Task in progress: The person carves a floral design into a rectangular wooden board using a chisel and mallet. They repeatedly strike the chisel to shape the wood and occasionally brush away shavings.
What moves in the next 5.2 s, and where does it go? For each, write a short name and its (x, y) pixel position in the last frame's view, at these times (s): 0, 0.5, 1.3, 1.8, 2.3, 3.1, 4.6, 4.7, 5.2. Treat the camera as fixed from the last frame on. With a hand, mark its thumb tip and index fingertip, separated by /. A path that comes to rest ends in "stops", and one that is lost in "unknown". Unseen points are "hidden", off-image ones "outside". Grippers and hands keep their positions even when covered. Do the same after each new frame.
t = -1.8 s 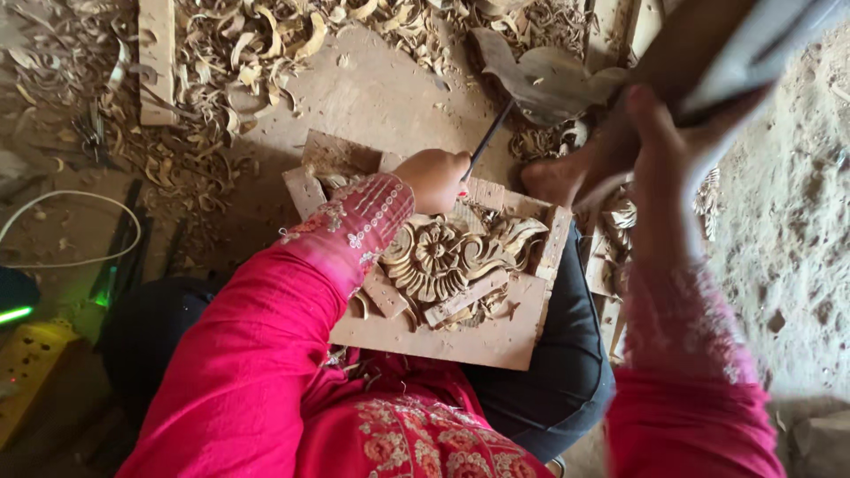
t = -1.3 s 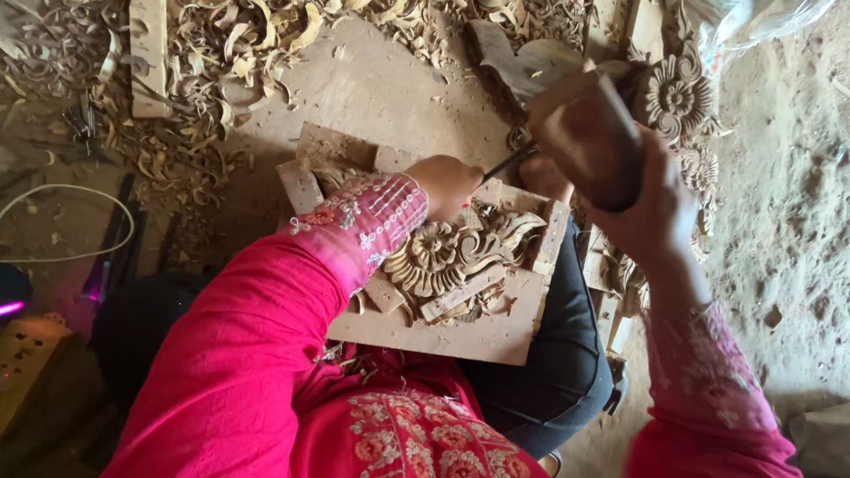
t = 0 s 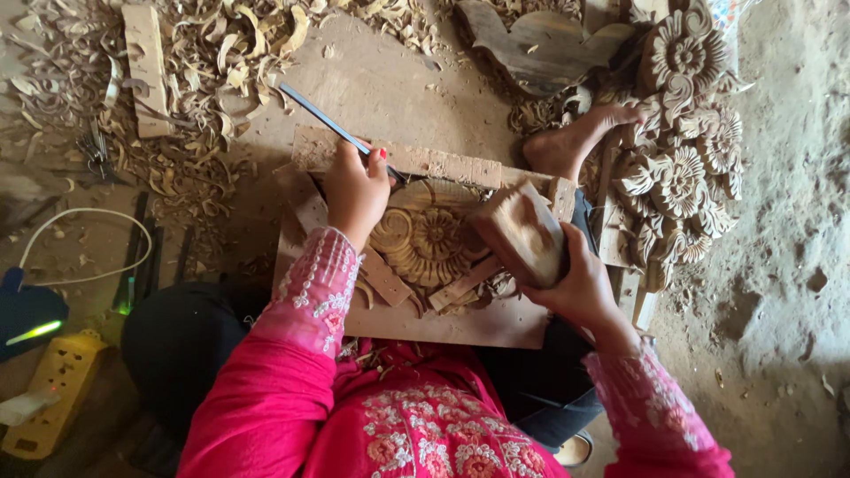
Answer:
thin metal chisel: (344, 134) (362, 139) (379, 138) (389, 138) (403, 127) (434, 127) (300, 170) (301, 172) (310, 175)
wooden block mallet: (523, 236) (327, 0) (462, 4) (396, 38) (511, 4) (499, 38) (519, 232) (521, 219) (444, 97)
left hand: (379, 151)/(369, 152) (389, 154)/(378, 153) (401, 162)/(392, 161) (403, 161)/(392, 161) (412, 160)/(401, 158) (426, 169)/(417, 157) (342, 173)/(335, 173) (343, 174)/(336, 175) (346, 177)/(342, 177)
right hand: (521, 284)/(560, 215) (389, 41)/outside (413, 11)/outside (445, 73)/outside (463, 66)/outside (535, 90)/outside (516, 284)/(557, 217) (516, 272)/(559, 203) (446, 194)/(513, 71)

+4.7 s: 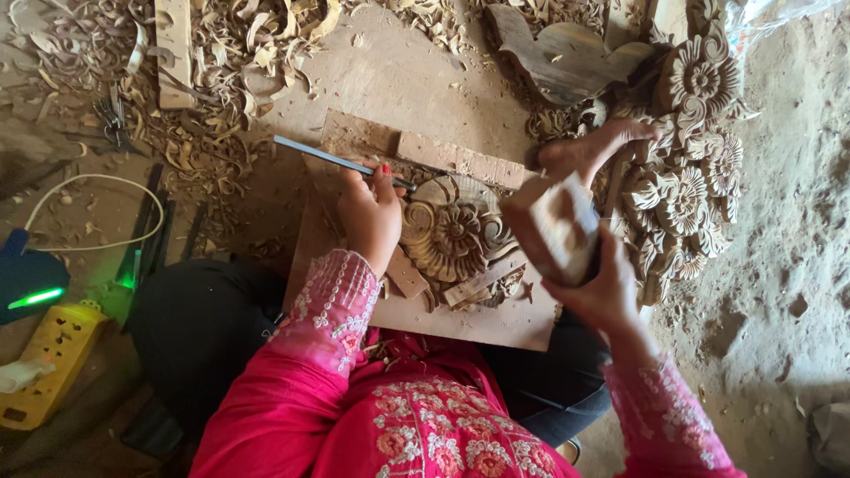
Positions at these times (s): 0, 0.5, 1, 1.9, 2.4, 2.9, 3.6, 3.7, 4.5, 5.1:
thin metal chisel: (345, 163) (353, 168) (376, 166) (403, 151) (433, 159) (445, 158) (433, 162) (445, 167) (444, 153) (474, 142)
wooden block mallet: (555, 230) (520, 109) (503, 73) (477, 15) (486, 73) (639, 63) (689, 112) (671, 109) (544, 106) (564, 271)
left hand: (387, 170)/(378, 169) (389, 172)/(383, 172) (410, 175)/(400, 178) (430, 177)/(421, 178) (440, 183)/(429, 178) (446, 191)/(436, 183) (445, 182)/(437, 177) (449, 186)/(442, 171) (445, 190)/(439, 186) (483, 175)/(479, 173)
right hand: (545, 281)/(595, 218) (505, 201)/(597, 92) unknown

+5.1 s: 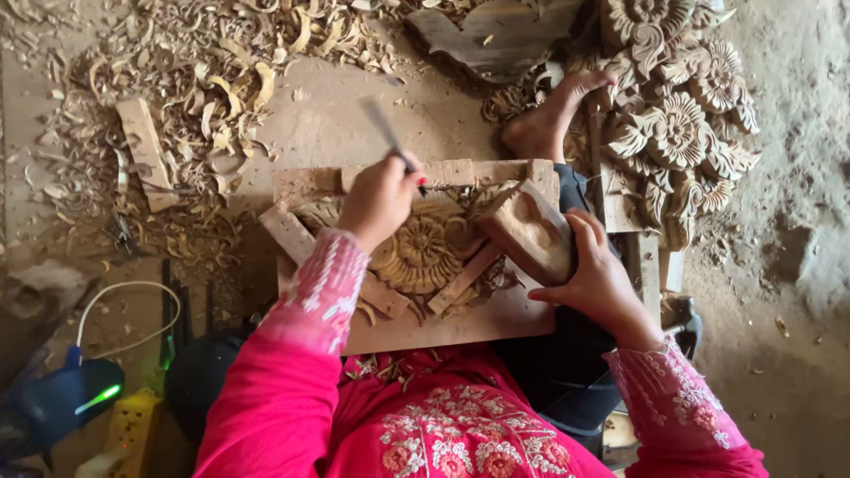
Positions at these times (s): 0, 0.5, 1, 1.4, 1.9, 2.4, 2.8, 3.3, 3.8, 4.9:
thin metal chisel: (396, 146) (450, 134) (475, 134) (472, 130) (472, 133) (473, 130) (465, 144) (455, 137) (453, 146) (418, 157)
wooden block mallet: (530, 232) (529, 234) (548, 204) (632, 128) (565, 84) (619, 61) (553, 92) (632, 73) (548, 79) (515, 43)
left hand: (417, 171)/(413, 171) (448, 165)/(441, 160) (450, 166)/(451, 160) (456, 164)/(450, 156) (439, 165)/(448, 149) (444, 170)/(449, 156) (443, 174)/(443, 159) (446, 171)/(436, 157) (437, 177)/(433, 161) (424, 180)/(417, 175)
right hand: (533, 292)/(567, 213) (538, 288)/(567, 215) (546, 258)/(588, 191) (589, 199)/(677, 141) (563, 142)/(614, 79) (596, 111)/(653, 62) (552, 134)/(593, 68) (596, 90)/(660, 39) (551, 129)/(595, 52) (527, 117)/(580, 24)

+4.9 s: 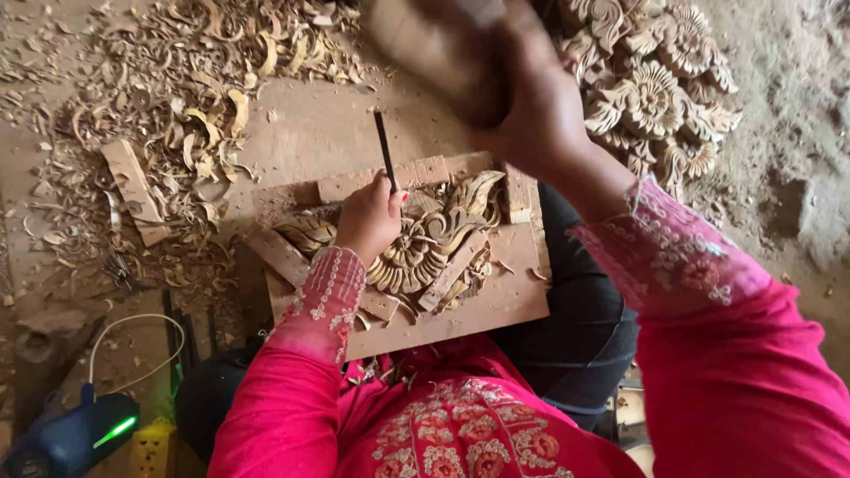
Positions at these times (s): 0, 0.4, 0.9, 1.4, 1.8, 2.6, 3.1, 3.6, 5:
thin metal chisel: (389, 167) (341, 209) (442, 142) (467, 138) (479, 148) (459, 142) (455, 147) (443, 147) (480, 158)
wooden block mallet: (445, 50) (532, 201) (536, 218) (565, 178) (624, 76) (607, 59) (573, 52) (571, 37) (552, 222)
left hand: (398, 190)/(391, 186) (386, 224)/(382, 226) (445, 173)/(438, 170) (450, 176)/(446, 165) (448, 175)/(451, 173) (430, 181)/(437, 163) (441, 186)/(432, 176) (437, 183)/(430, 173) (468, 180)/(469, 174)
right hand: (475, 120)/(502, 22) (534, 260)/(562, 181) (539, 276)/(574, 201) (554, 237)/(597, 171) (591, 131)/(667, 75) (576, 105)/(637, 48) (570, 115)/(622, 41) (558, 100)/(624, 23) (550, 281)/(587, 208)

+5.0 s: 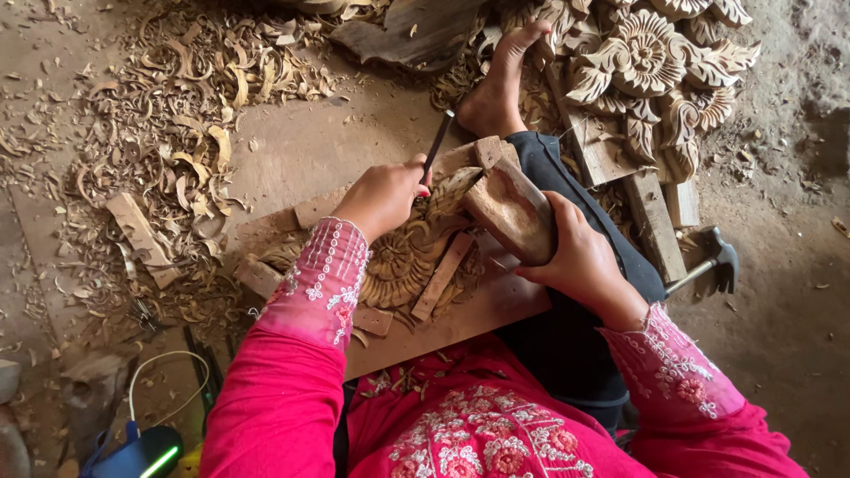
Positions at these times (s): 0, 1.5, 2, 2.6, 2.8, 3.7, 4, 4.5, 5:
thin metal chisel: (430, 159) (464, 157) (440, 157) (419, 161) (413, 158) (397, 160) (334, 251) (311, 216) (323, 169)
wooden block mallet: (513, 212) (627, 98) (566, 66) (498, 80) (562, 53) (532, 37) (517, 144) (495, 193) (500, 190)
left hand: (422, 184)/(422, 177) (429, 188)/(433, 184) (422, 190)/(425, 178) (410, 199)/(410, 175) (408, 193)/(403, 177) (402, 198)/(396, 193) (386, 263)/(387, 262) (362, 221)/(358, 221) (346, 189)/(341, 188)
right hand: (520, 273)/(548, 191) (575, 166)/(637, 102) (546, 130)/(603, 64) (529, 119)/(552, 57) (524, 96)/(582, 14) (495, 106)/(569, 6) (517, 215)/(563, 124) (501, 255)/(534, 168) (511, 252)/(538, 170)

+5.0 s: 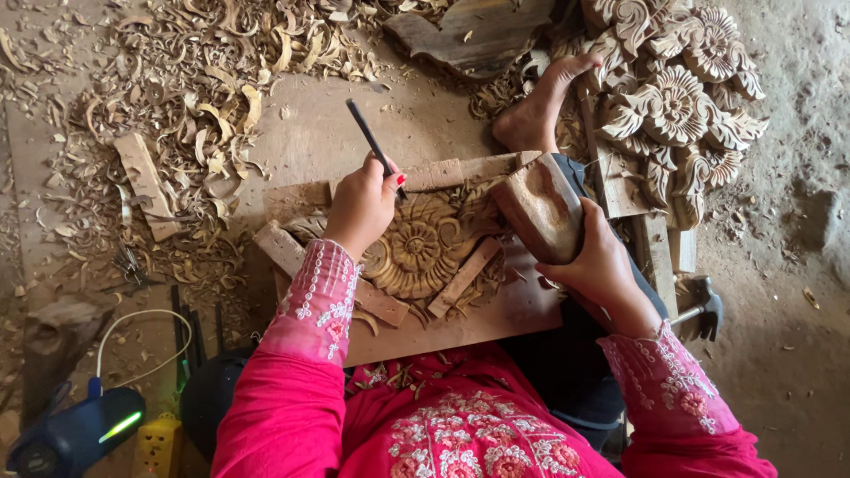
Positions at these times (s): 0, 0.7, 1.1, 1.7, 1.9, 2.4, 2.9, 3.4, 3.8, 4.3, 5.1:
thin metal chisel: (377, 150) (395, 142) (399, 147) (401, 143) (401, 149) (401, 160) (303, 209) (327, 192) (332, 189) (344, 176) (367, 163)
wooden block mallet: (542, 208) (523, 46) (439, 64) (478, 50) (514, 28) (432, 85) (512, 230) (509, 229) (429, 179) (306, 44) (348, 76)
left hand: (396, 175)/(390, 173) (406, 173)/(398, 170) (406, 174)/(396, 169) (410, 184)/(398, 175) (408, 182)/(399, 172) (412, 184)/(399, 177) (351, 208)/(345, 206) (362, 192)/(353, 193) (365, 191)/(359, 192) (374, 185)/(362, 187) (387, 184)/(376, 183)
right hand: (540, 269)/(582, 197) (498, 106)/(543, 31) (477, 91)/(495, 1) (471, 109)/outside (482, 103)/outside (483, 132)/(480, 48) (526, 285)/(545, 206) (521, 284)/(544, 206) (459, 248)/(475, 154) (330, 93)/(311, 20) (399, 88)/(366, 19)

